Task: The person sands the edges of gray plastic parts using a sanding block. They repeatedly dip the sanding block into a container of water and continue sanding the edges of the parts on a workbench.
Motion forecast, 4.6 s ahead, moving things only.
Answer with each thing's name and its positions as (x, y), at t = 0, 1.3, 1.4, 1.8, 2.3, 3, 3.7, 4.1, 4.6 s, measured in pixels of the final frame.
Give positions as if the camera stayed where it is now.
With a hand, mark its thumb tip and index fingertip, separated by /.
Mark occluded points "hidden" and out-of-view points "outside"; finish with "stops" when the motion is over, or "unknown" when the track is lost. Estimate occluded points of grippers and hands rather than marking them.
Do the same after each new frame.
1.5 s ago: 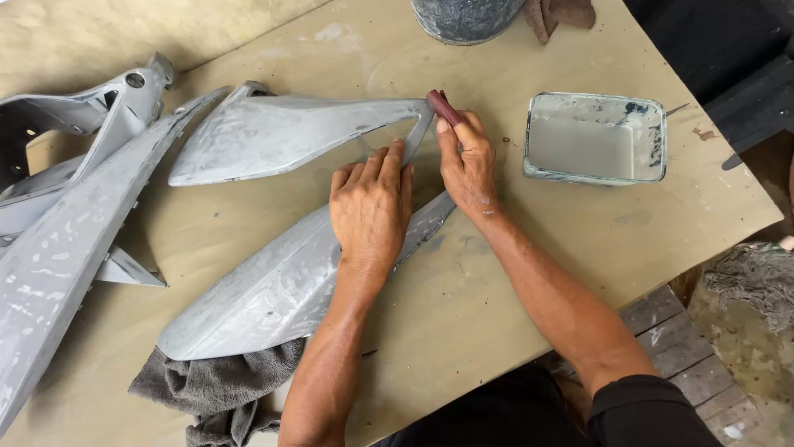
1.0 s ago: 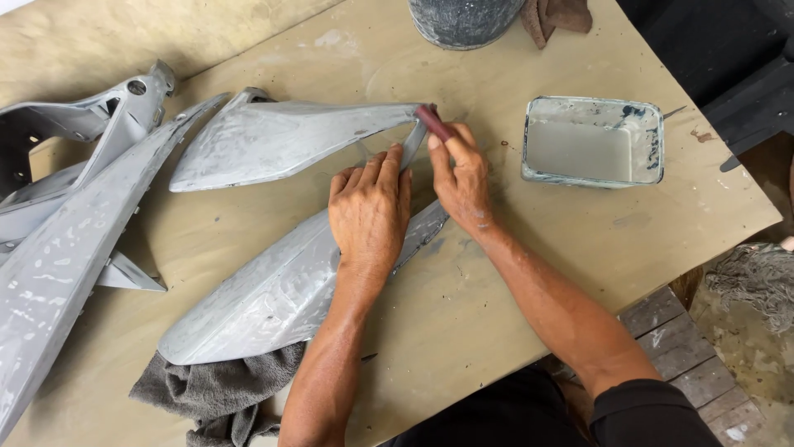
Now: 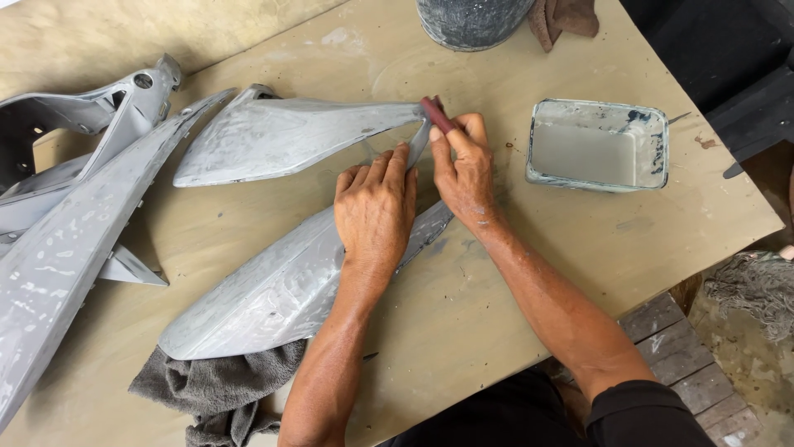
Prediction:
right hand: (435, 132)/(432, 129) (441, 126)/(439, 128) (436, 129)/(433, 131) (436, 128)/(433, 129) (426, 133)/(424, 137) (441, 127)/(437, 136) (446, 126)/(442, 141) (438, 135)/(434, 146) (437, 133)/(435, 140)

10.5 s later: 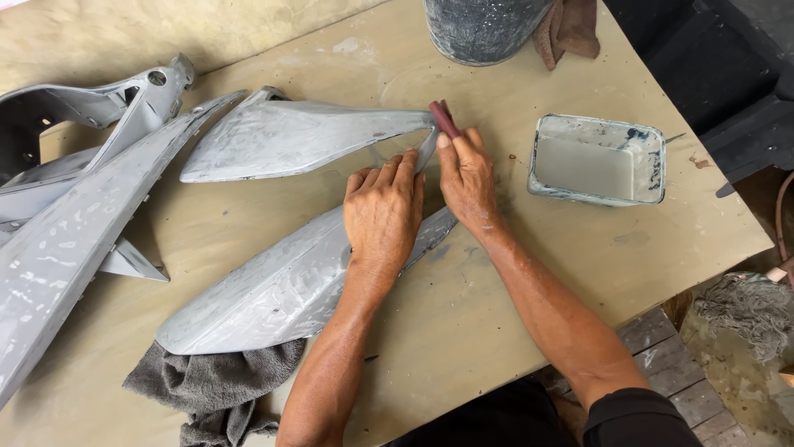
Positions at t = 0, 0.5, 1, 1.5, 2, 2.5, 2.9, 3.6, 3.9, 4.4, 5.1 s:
dark red sandpaper block: (444, 120) (442, 120) (442, 125) (449, 120) (448, 115) (444, 127) (468, 128) (576, 156) (573, 155) (544, 124) (442, 128)
left hand: (420, 174)/(413, 153) (418, 172)/(412, 152) (420, 172)/(412, 152) (420, 172)/(412, 152) (420, 171)/(412, 151) (420, 173)/(412, 153) (423, 178)/(413, 153) (555, 201)/(570, 162) (555, 183)/(556, 165) (522, 178)/(526, 151) (413, 174)/(401, 146)
right hand: (441, 137)/(439, 143) (440, 136)/(437, 144) (435, 142)/(432, 154) (443, 133)/(439, 144) (443, 133)/(438, 149) (440, 140)/(437, 150) (470, 132)/(459, 148) (576, 164)/(583, 171) (577, 168)/(583, 177) (540, 145)/(559, 157) (442, 149)/(437, 124)

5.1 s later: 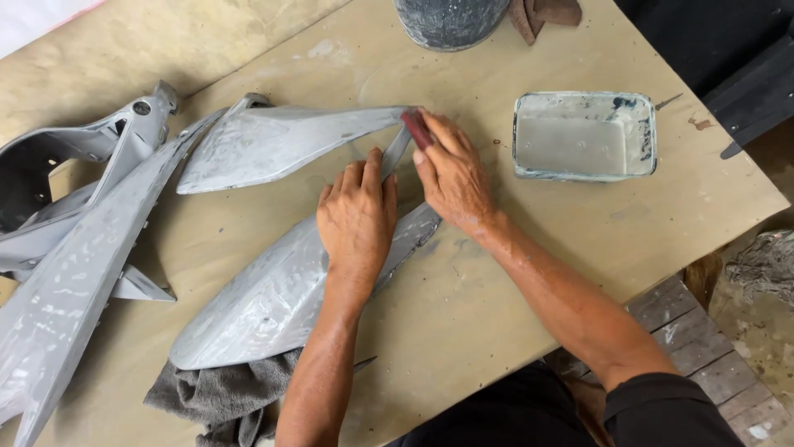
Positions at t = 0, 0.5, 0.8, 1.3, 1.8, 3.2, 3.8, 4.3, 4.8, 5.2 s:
dark red sandpaper block: (417, 128) (422, 130) (422, 131) (425, 126) (435, 114) (425, 122) (431, 120) (424, 132) (427, 132) (428, 126)
right hand: (418, 150)/(412, 125) (422, 149)/(418, 122) (421, 151)/(415, 121) (425, 143)/(419, 118) (432, 134)/(427, 107) (424, 142)/(420, 115) (430, 143)/(423, 115) (425, 148)/(419, 121) (426, 153)/(420, 124) (429, 145)/(422, 119)

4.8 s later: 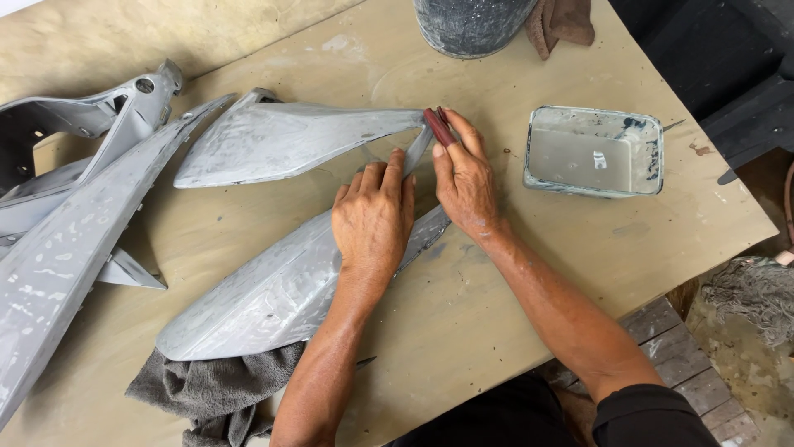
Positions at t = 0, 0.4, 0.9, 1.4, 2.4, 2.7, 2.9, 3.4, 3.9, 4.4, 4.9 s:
dark red sandpaper block: (439, 128) (441, 121) (439, 123) (434, 127) (440, 118) (440, 119) (439, 117) (422, 126) (438, 117) stops
right hand: (438, 149)/(432, 120) (441, 141)/(434, 114) (439, 143)/(434, 117) (432, 148)/(427, 119) (440, 137)/(436, 109) (439, 139)/(436, 109) (438, 139)/(432, 110) (422, 147)/(415, 120) (437, 137)/(432, 111) stops

